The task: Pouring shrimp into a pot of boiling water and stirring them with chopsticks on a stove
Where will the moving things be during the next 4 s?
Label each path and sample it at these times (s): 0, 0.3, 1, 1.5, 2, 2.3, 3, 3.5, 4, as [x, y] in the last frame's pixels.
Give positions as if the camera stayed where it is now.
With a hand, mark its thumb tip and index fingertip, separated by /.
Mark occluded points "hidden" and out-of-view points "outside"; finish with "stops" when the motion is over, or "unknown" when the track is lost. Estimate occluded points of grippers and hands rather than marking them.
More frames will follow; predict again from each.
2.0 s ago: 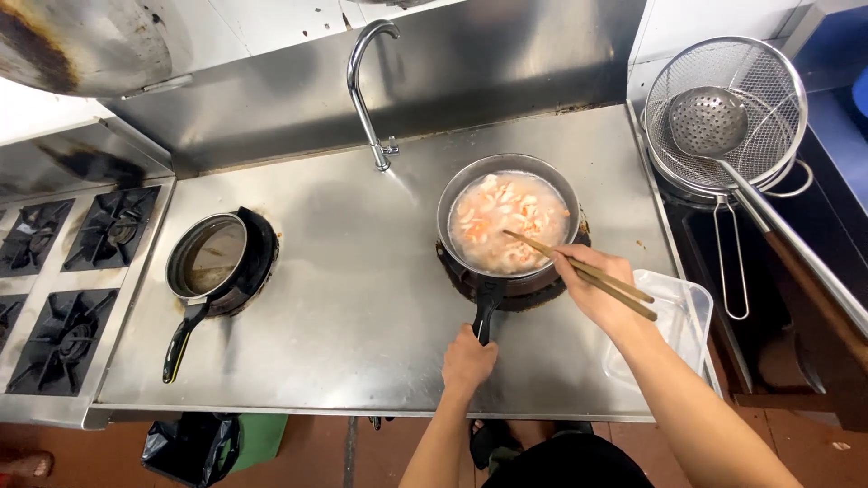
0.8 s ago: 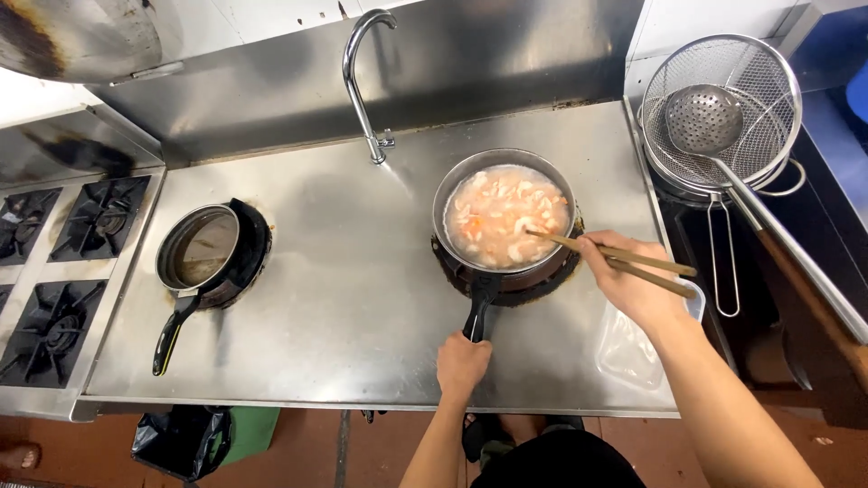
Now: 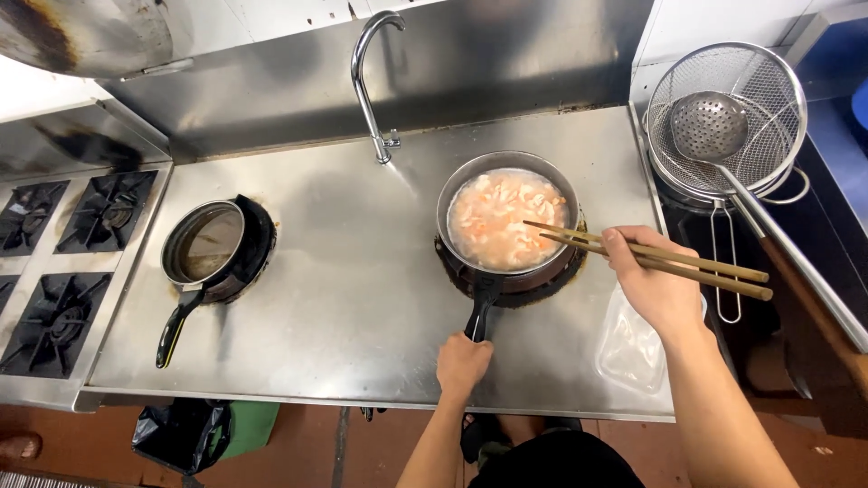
long wooden chopsticks: [648, 256] [664, 266] [710, 291] [689, 288] [679, 283] [669, 281] [662, 283] [653, 277] [617, 266]
left hand: [479, 350]/[474, 354] [489, 349]/[477, 360] [483, 299]/[489, 320] [496, 328]/[486, 339] [499, 340]/[492, 350] [497, 346]/[486, 351] [497, 350]/[489, 358] [497, 351]/[489, 357] [500, 352]/[497, 358]
right hand: [608, 238]/[605, 238] [621, 239]/[615, 247] [660, 257]/[653, 260] [636, 254]/[630, 259] [629, 251]/[625, 255] [620, 254]/[616, 256] [617, 258]/[613, 261] [611, 252]/[608, 257] [586, 252]/[580, 250]

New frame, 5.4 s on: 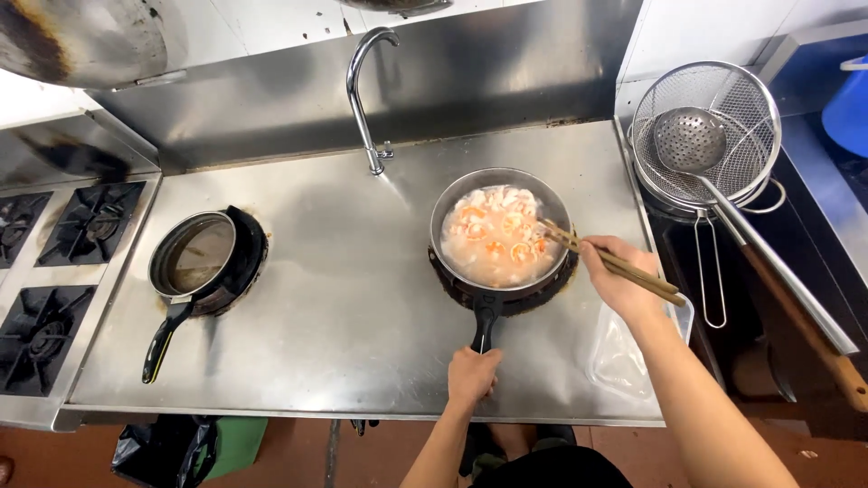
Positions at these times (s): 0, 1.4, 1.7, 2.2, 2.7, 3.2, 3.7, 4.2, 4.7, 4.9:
long wooden chopsticks: [613, 262] [608, 277] [666, 261] [648, 274] [599, 282] [631, 266] [573, 291] [588, 276] [619, 288] [591, 295]
right hand: [587, 247]/[584, 246] [579, 269]/[575, 261] [621, 245]/[613, 243] [607, 259]/[601, 257] [570, 271]/[569, 264] [585, 255]/[581, 247] [545, 275]/[541, 272] [566, 263]/[562, 256] [581, 275]/[576, 274] [561, 285]/[555, 282]

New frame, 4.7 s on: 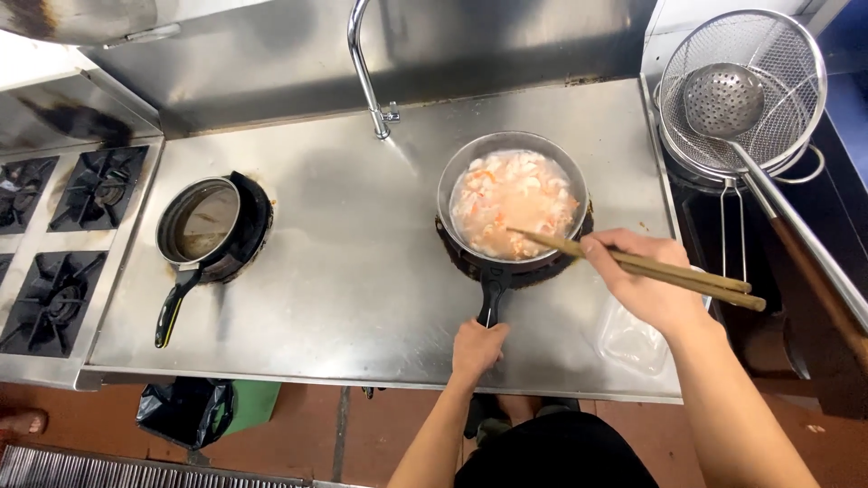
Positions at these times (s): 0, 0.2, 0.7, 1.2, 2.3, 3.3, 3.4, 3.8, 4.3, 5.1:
long wooden chopsticks: [635, 263] [604, 271] [686, 256] [693, 256] [679, 262] [690, 256] [690, 255] [666, 243] [661, 241] [578, 265]
right hand: [595, 250]/[589, 248] [572, 259]/[566, 256] [638, 226]/[632, 236] [647, 223]/[640, 232] [630, 232]/[627, 242] [642, 226]/[637, 233] [642, 226]/[637, 234] [634, 218]/[630, 219] [619, 225]/[615, 228] [550, 258]/[539, 250]

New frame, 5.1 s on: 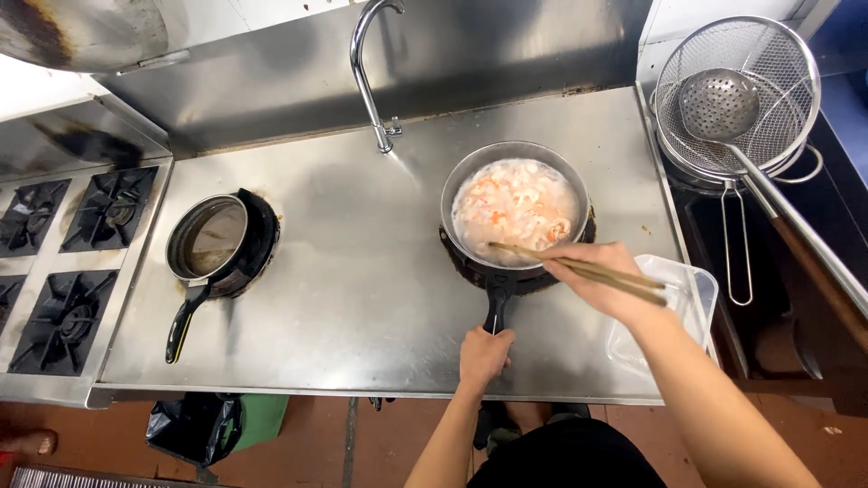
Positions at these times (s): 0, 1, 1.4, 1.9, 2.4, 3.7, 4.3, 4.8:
long wooden chopsticks: [580, 267] [598, 228] [664, 232] [564, 281] [653, 241] [639, 240] [649, 258] [566, 268]
right hand: [552, 261]/[542, 254] [577, 216]/[573, 213] [605, 230]/[602, 230] [541, 269]/[535, 266] [614, 220]/[613, 217] [613, 229]/[612, 230] [594, 252]/[599, 259] [539, 267]/[529, 267]

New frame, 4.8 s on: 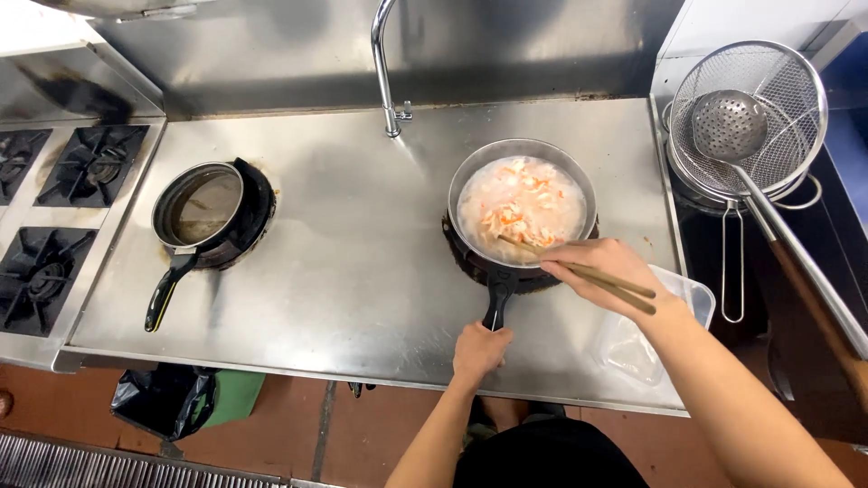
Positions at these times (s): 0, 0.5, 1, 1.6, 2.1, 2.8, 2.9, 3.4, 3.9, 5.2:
long wooden chopsticks: [578, 268] [643, 224] [666, 218] [700, 240] [546, 287] [644, 212] [627, 219] [643, 247] [673, 243] [695, 242]
right hand: [550, 265]/[540, 264] [605, 212]/[603, 205] [628, 202]/[623, 206] [655, 223]/[650, 233] [530, 270]/[518, 264] [611, 193]/[608, 196] [596, 200]/[592, 203] [610, 230]/[605, 235] [628, 224]/[628, 221] [635, 226]/[632, 232]

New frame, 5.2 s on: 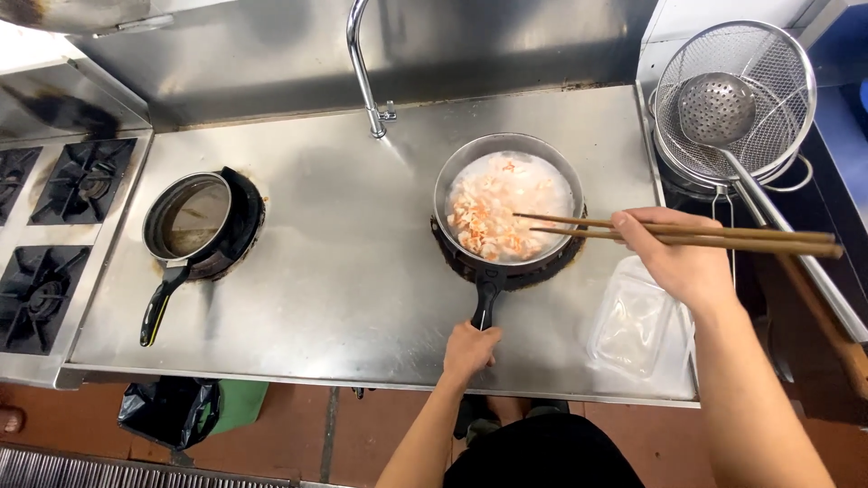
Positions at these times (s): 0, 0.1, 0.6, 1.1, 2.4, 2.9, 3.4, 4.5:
long wooden chopsticks: [678, 233] [665, 230] [546, 270] [660, 230] [600, 247] [623, 245] [632, 259] [674, 228]
right hand: [617, 220]/[616, 225] [599, 229]/[598, 238] [528, 255]/[523, 249] [611, 215]/[611, 211] [563, 245]/[555, 246] [589, 226]/[587, 223] [600, 237]/[596, 240] [636, 208]/[634, 213]

